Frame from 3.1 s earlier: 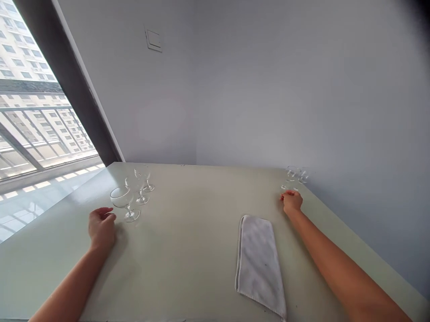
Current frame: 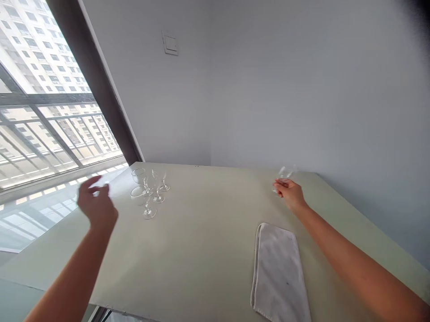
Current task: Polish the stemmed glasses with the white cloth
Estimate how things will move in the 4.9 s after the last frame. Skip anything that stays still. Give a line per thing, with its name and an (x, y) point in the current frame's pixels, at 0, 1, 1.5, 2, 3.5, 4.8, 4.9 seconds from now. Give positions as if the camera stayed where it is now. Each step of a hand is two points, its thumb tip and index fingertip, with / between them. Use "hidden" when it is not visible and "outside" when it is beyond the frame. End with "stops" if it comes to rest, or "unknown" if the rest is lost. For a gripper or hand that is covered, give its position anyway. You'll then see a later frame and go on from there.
white cloth: (279, 273) (279, 273) (279, 273) (275, 268) (316, 197) (327, 230) (328, 233)
large stemmed glass: (285, 176) (112, 192) (129, 190) stops
left hand: (110, 187)/(101, 178) (124, 196)/(122, 194) (141, 196)/(139, 194) unknown
right hand: (274, 184)/(276, 181) (264, 215)/(260, 206) (278, 225)/(273, 219) (266, 275)/(264, 249) (300, 198)/(305, 193) unknown

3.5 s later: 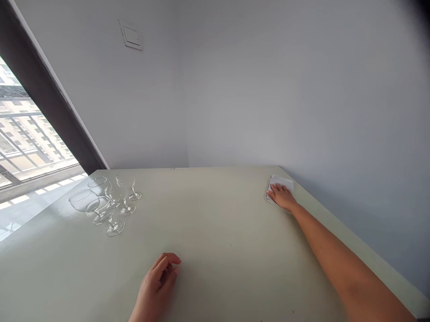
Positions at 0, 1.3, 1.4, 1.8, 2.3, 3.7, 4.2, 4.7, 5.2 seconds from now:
white cloth: (279, 188) (289, 214) (290, 217) (224, 230) (223, 231) (200, 215) (210, 223) (214, 206) (219, 215)
small stemmed glass: (130, 186) (130, 186) (130, 186) (130, 186) (129, 186) hidden (204, 207) (205, 206) (207, 221)
left hand: (176, 269)/(178, 267) (169, 261)/(174, 253) (163, 245)/(166, 232) (150, 191)/(132, 192) (140, 187)/(129, 185) (189, 207)/(193, 199) (198, 209)/(204, 198) (209, 217)/(209, 201) (204, 224)/(207, 225)

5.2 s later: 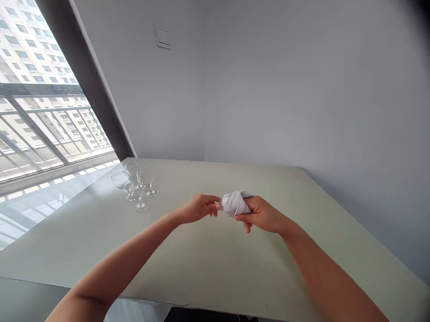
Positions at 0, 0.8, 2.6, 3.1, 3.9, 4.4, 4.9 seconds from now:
white cloth: (234, 203) (231, 234) (232, 196) (229, 196) (235, 195) (227, 197) (214, 215)
small stemmed glass: (224, 204) (228, 217) (228, 205) (232, 189) (230, 196) (213, 185) (207, 174)
left hand: (220, 207)/(222, 210) (218, 218)/(221, 211) (224, 214)/(224, 208) (224, 200)/(226, 192) (224, 189)/(218, 180) (217, 182)/(219, 183) (214, 180)/(202, 165)
right hand: (236, 215)/(237, 217) (236, 216)/(233, 226) (239, 190)/(238, 193) (230, 197)/(227, 199) (241, 190)/(238, 195) (231, 202)/(228, 197) (228, 205)/(227, 204)

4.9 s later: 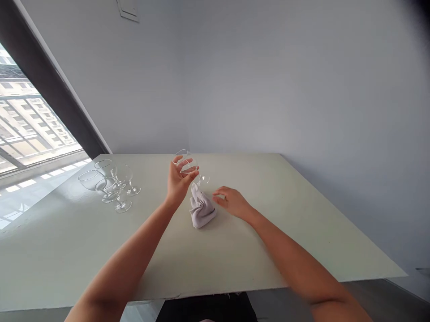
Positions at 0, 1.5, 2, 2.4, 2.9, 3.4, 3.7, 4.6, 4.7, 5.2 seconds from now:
white cloth: (202, 208) (202, 208) (202, 208) (202, 208) (202, 199) (210, 176) (215, 170) (199, 186) (199, 186) (219, 200)
small stemmed glass: (187, 166) (278, 164) stops
small stemmed glass: (127, 180) (127, 180) (127, 180) (122, 179) (157, 173) (166, 174) (180, 175) (190, 184) (190, 184) (208, 196)
left hand: (198, 172)/(184, 158) (179, 191)/(177, 184) unknown
right hand: (214, 197)/(213, 196) (274, 175)/(281, 171) (254, 183)/(255, 182) (203, 187)/(208, 191) (203, 181)/(207, 187) (220, 164)/(219, 163) (218, 162)/(215, 159) (196, 183)/(194, 183) (197, 184)/(194, 183) (217, 203)/(215, 206)

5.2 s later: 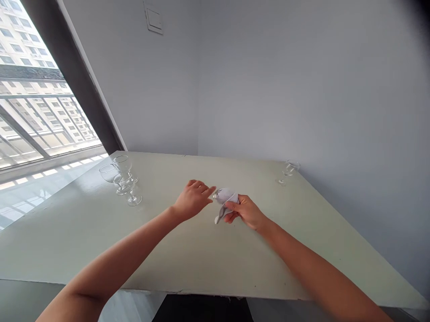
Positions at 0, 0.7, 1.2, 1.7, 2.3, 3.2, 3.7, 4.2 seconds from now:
white cloth: (226, 201) (228, 207) (224, 215) (241, 183) (219, 190) (215, 190) (215, 193) (210, 195)
small stemmed glass: (218, 195) (224, 198) (212, 222) (208, 200) (216, 200) (216, 178) (209, 185) (201, 183)
left hand: (211, 203)/(216, 195) (211, 204)/(216, 197) (208, 219)/(200, 231) (202, 206)/(199, 215) (210, 207)/(212, 204) (215, 188)/(209, 179) (214, 188)/(209, 177) (203, 178)/(205, 185)
right hand: (225, 204)/(222, 206) (230, 202)/(227, 204) (231, 227)/(226, 235) (250, 199)/(237, 186) (227, 187)/(223, 191) (220, 188)/(216, 190) (219, 187)/(217, 192) (209, 202)/(205, 200)

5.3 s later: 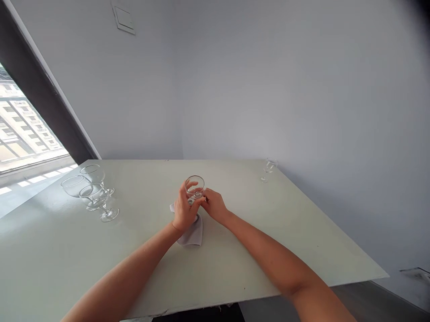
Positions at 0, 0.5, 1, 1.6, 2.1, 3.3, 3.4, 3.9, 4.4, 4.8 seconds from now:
white cloth: (191, 231) (191, 231) (191, 231) (188, 226) (192, 216) (198, 187) (180, 197) (189, 215) (185, 218) (186, 214)
small stemmed glass: (196, 189) (253, 169) stops
small stemmed glass: (102, 202) (102, 202) (102, 202) (102, 202) hidden (178, 189) (176, 194) (183, 199) stops
left hand: (202, 197)/(190, 180) (199, 201)/(199, 190) (198, 199)/(195, 188) (169, 196)/(168, 192) unknown
right hand: (198, 199)/(199, 202) (248, 176)/(247, 178) (252, 176)/(253, 177) (185, 211)/(193, 213) (196, 194)/(202, 203) (201, 193)/(196, 190) (192, 203)/(184, 191) (185, 204)/(183, 206) (186, 200)/(184, 204) (188, 190)/(184, 202)

